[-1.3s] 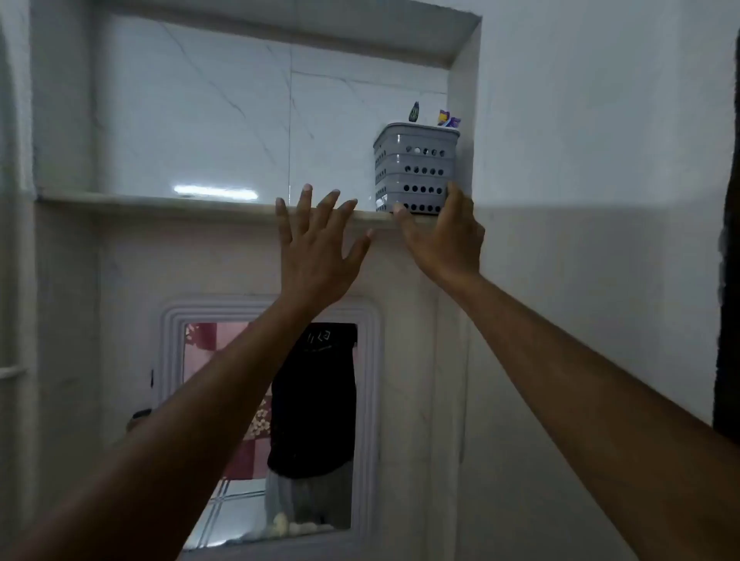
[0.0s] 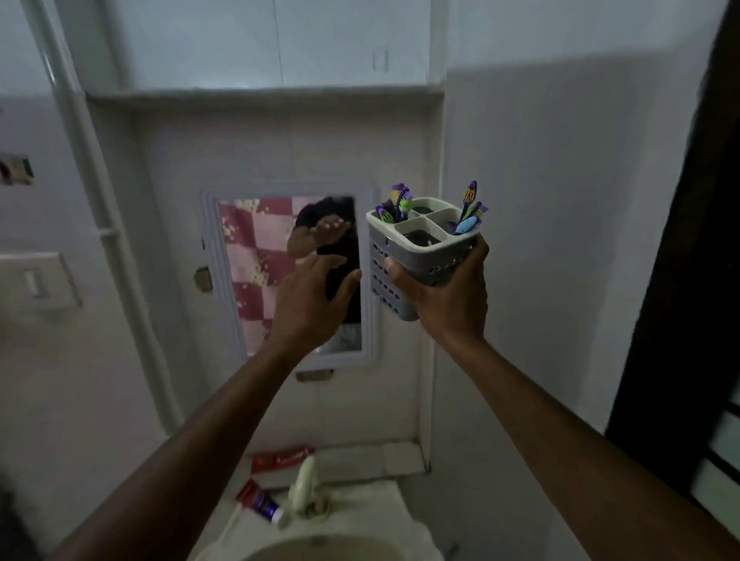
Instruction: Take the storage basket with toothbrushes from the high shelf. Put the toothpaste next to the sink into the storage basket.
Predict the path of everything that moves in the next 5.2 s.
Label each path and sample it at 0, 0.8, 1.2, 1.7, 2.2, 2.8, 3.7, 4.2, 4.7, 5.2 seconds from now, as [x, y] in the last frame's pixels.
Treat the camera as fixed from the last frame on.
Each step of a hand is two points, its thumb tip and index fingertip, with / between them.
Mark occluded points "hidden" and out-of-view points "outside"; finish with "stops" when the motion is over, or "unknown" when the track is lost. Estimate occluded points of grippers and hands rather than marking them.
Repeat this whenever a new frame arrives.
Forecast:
gray perforated toothbrush basket: [421, 259] [356, 474] [363, 478] [362, 486] [368, 484] [363, 476] [357, 472] [356, 468] [359, 476] [363, 474]
red and purple toothpaste tube with white cap: [261, 503] [261, 503] [268, 515] [289, 439] [362, 445] [371, 458] [367, 453] stops
orange-red toothpaste tube: [281, 459] [281, 459] [281, 459] [281, 459] [281, 459] [281, 459] [286, 464] [285, 443] [341, 432] [353, 465]
left hand: [358, 272]/[344, 261] [256, 518]/[263, 508] [250, 524]/[268, 501] [297, 444]/[289, 435] [361, 437]/[364, 424] [280, 463]/[279, 465] [272, 479]/[257, 464] [274, 435]/[276, 436] [333, 406]/[334, 404] [343, 446]/[352, 444]
right hand: [384, 259]/[463, 226] [332, 479]/[389, 457] [340, 492]/[389, 479] [329, 509]/[387, 492] [336, 505]/[387, 490] [336, 496]/[383, 480] [332, 489]/[379, 474] [329, 481]/[380, 469] stops

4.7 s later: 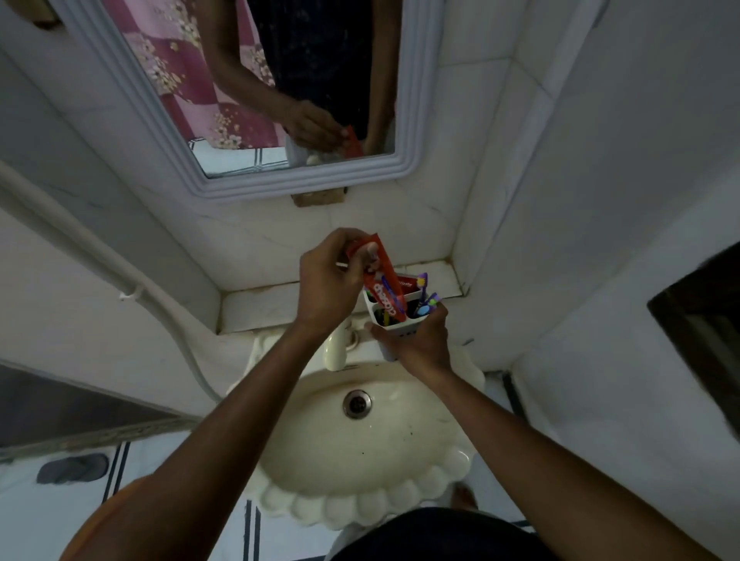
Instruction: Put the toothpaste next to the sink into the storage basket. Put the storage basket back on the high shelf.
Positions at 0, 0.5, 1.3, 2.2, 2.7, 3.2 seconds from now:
gray perforated toothbrush basket: [400, 317] [405, 315] [406, 281] hidden hidden hidden
red and purple toothpaste tube with white cap: [407, 285] [407, 287] [411, 245] hidden hidden hidden
orange-red toothpaste tube: [380, 279] [393, 308] [390, 256] hidden hidden hidden
left hand: [366, 245]/[366, 241] [378, 288]/[389, 282] [357, 239]/[347, 232] unknown
right hand: [366, 325]/[420, 304] [368, 326]/[422, 305] [374, 295]/[431, 259] unknown

